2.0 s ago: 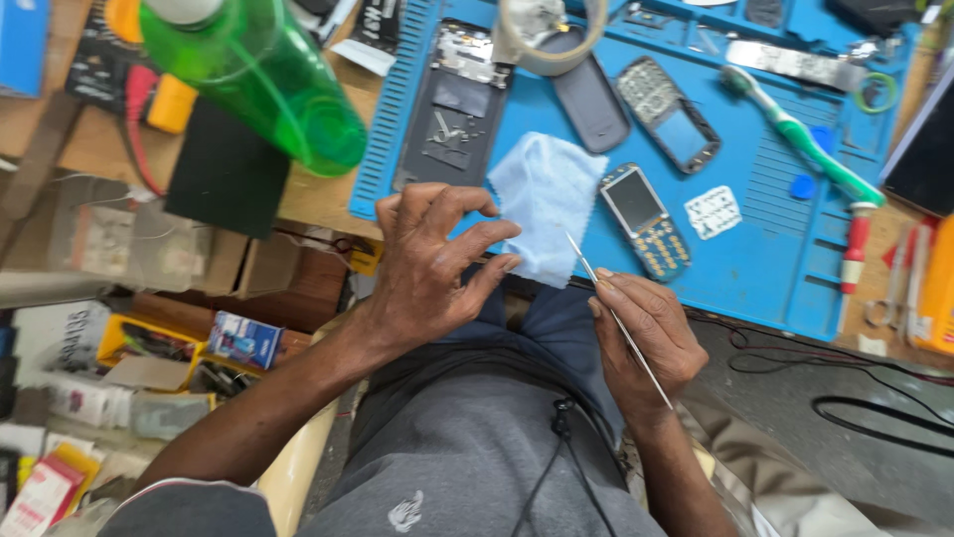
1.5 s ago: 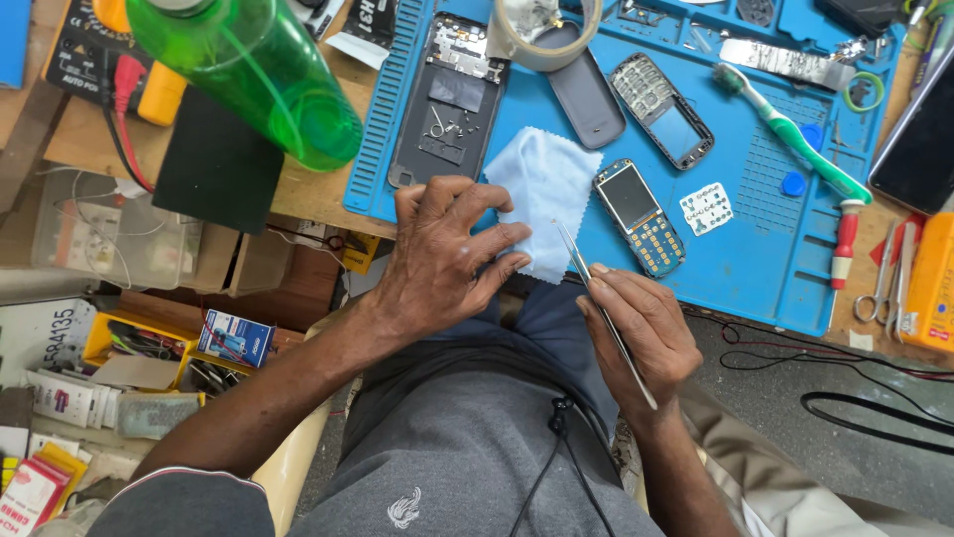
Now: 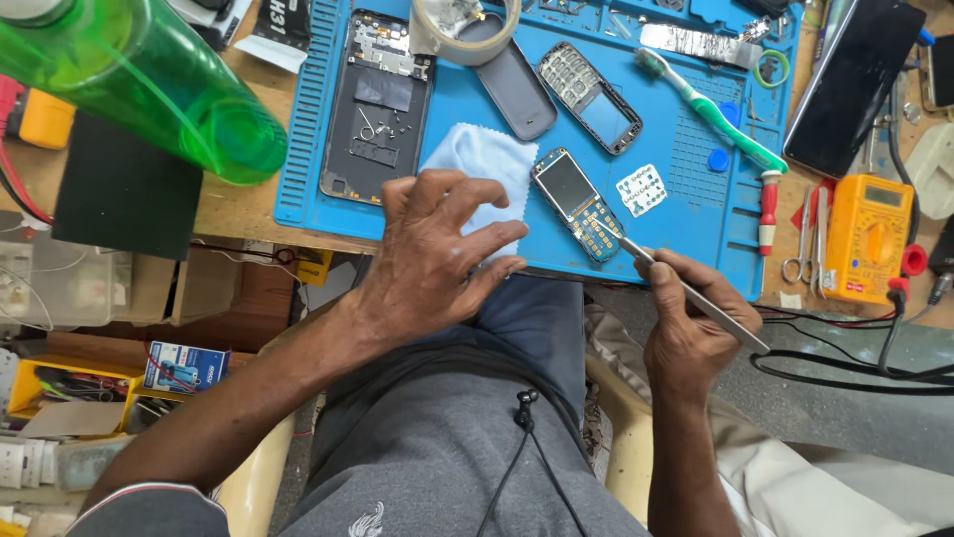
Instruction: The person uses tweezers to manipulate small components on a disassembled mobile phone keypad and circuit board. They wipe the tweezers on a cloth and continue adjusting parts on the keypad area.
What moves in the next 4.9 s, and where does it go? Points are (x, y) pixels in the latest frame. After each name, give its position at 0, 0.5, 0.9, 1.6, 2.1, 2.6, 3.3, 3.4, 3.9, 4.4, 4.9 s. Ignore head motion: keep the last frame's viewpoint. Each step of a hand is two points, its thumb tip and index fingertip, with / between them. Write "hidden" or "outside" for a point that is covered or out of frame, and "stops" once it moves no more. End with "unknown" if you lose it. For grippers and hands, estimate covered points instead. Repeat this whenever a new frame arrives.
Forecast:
metal tweezers: (680, 285) (688, 299) (679, 293) (675, 294) (673, 295) (673, 294) (670, 292) (669, 291) (672, 307) stops
left hand: (516, 270)/(522, 236) (535, 262)/(538, 231) stops
right hand: (656, 266)/(667, 254) (663, 274)/(670, 262) (649, 268)/(659, 256) (648, 271)/(658, 258) (648, 273)/(655, 262) (649, 271)/(656, 260) (643, 271)/(654, 259) (645, 272)/(654, 259) (647, 286)/(661, 274) stops

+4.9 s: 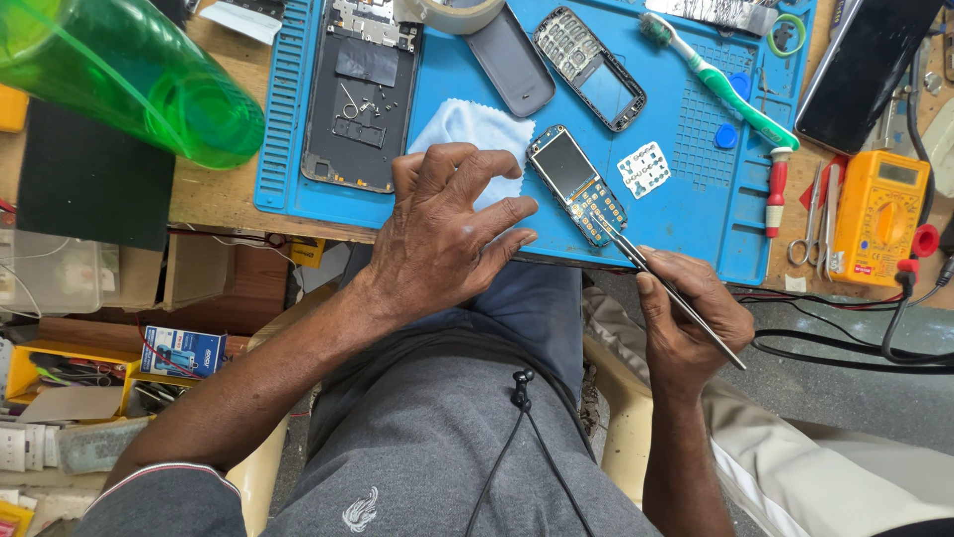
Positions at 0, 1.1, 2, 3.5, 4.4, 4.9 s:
light blue cloth: (471, 160) (544, 179) stops
left hand: (530, 245)/(529, 215) (559, 265)/(567, 224) stops

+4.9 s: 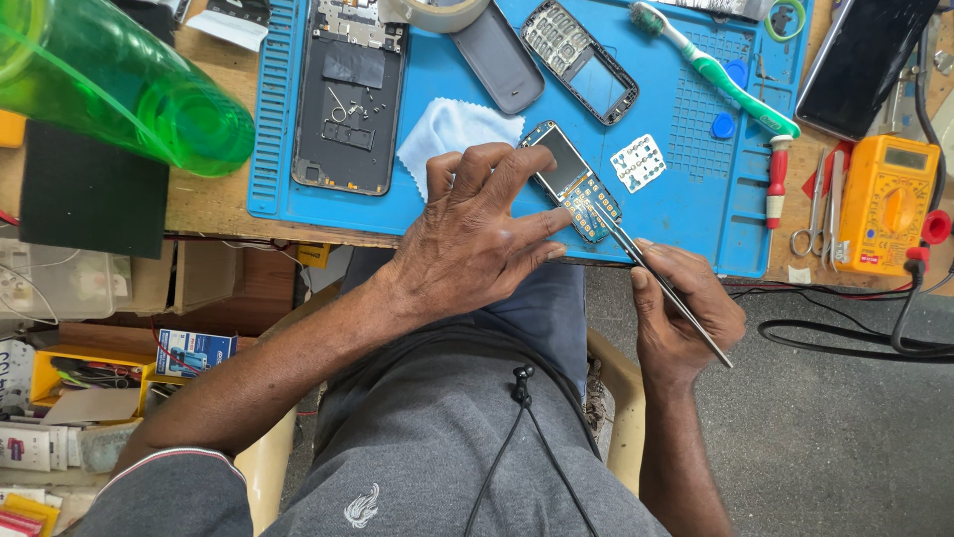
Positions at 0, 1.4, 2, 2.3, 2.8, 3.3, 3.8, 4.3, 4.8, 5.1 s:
metal tweezers: (659, 286) (724, 273) (733, 268) (733, 203) (725, 190) (717, 177) (714, 205) (752, 233) (804, 300) (746, 287)
white keypad dome sheet: (638, 163) (655, 172) (656, 175) (656, 175) (656, 175) (663, 184) (667, 192) (690, 210) stops
left hand: (560, 262)/(564, 222) (563, 221)/(574, 187) (525, 217)/(527, 192) (524, 219)/(524, 192) (526, 218)/(523, 188) (526, 221)/(521, 188) (527, 219)/(522, 184) (531, 217)/(526, 184) (622, 288)/(642, 228) (644, 273)/(652, 211)
right hand: (636, 266)/(648, 253) (697, 253)/(718, 235) (703, 253)/(729, 229) (693, 218)/(701, 208) (708, 219)/(708, 185) (704, 214)/(699, 182) (699, 226)/(699, 208) (681, 240)/(729, 228) (845, 330)/(798, 244) (728, 278)/(748, 249)

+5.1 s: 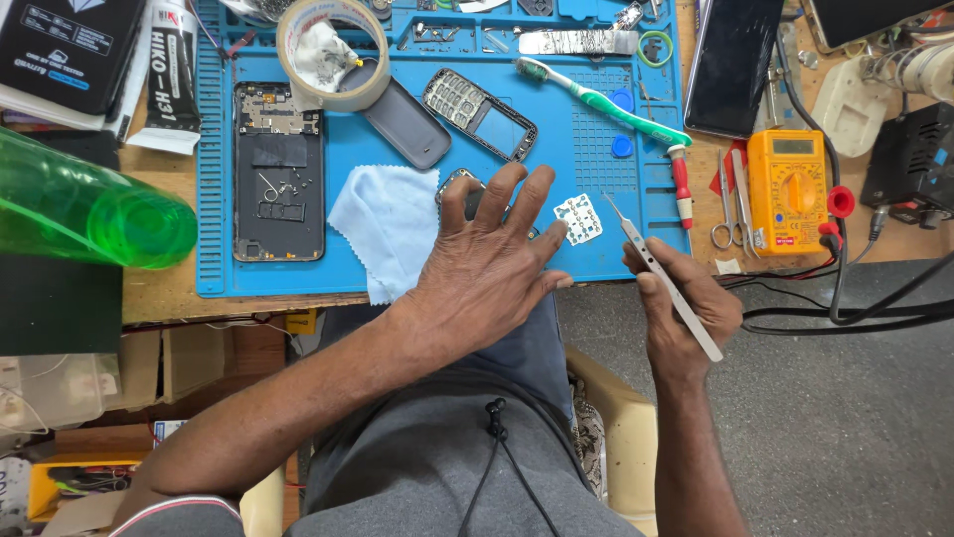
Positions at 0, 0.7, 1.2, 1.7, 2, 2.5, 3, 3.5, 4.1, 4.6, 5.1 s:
metal tweezers: (662, 277) (635, 290) (660, 278) (664, 280) (641, 279) (633, 280) (629, 280) (628, 279) (662, 267) (569, 311) (440, 328)
light blue cloth: (383, 225) (383, 225) (383, 225) (383, 225) (383, 225) (383, 225) (383, 225) (383, 225) (383, 225) (365, 250) (327, 254)
left hand: (561, 284)/(552, 226) (557, 278)/(546, 226) (561, 275)/(549, 225) (553, 278)/(551, 227) (552, 278)/(550, 227) (551, 278)/(549, 227) (549, 277)/(549, 226) (550, 280)/(549, 226) (548, 259)/(551, 237) (402, 243)/(398, 221) (349, 276)/(355, 268)
right hand: (642, 272)/(657, 242) (603, 273)/(613, 255) (631, 270)/(649, 251) (632, 261)/(642, 249) (610, 261)/(617, 245) (603, 261)/(613, 245) (598, 259)/(609, 243) (598, 258)/(605, 244) (635, 251)/(642, 233) (529, 287)/(533, 276) (420, 317)/(404, 308)

